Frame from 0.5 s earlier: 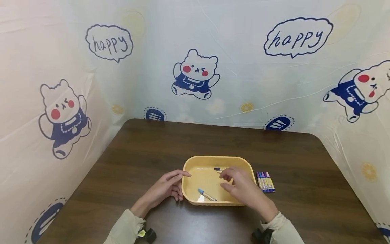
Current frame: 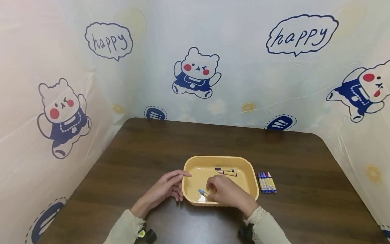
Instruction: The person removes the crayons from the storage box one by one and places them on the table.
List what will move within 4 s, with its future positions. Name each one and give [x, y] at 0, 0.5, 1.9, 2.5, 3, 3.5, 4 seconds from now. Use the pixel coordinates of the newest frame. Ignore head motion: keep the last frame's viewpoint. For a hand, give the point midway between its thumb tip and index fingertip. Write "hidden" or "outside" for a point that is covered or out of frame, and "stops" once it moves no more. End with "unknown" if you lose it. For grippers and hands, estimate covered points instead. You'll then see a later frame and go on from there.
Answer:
light blue crayon: [207, 195] [213, 192] [223, 177] [241, 179] [269, 169] [275, 182] [275, 181]
right hand: [202, 195] [209, 194] [217, 178] [235, 180] [263, 169] [271, 181] [270, 180]

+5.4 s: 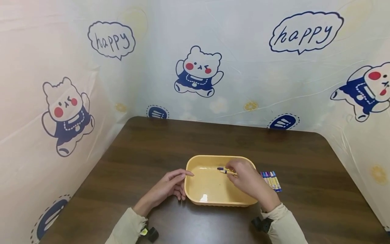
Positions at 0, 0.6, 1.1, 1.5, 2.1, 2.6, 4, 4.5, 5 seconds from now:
white crayon: [229, 172] [227, 172] [229, 174] [225, 176] [226, 176] [232, 167] [255, 170] [280, 172] [281, 181]
right hand: [222, 172] [225, 175] [225, 175] [220, 176] [220, 176] [226, 169] [250, 172] [275, 173] [276, 181]

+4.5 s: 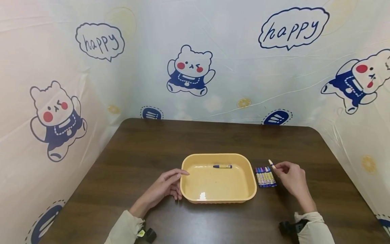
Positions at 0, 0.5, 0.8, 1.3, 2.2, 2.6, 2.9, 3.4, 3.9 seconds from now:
white crayon: [274, 167] [275, 177] stops
right hand: [269, 169] [271, 177] [270, 178] [270, 177] [239, 158] [217, 161] [215, 170] stops

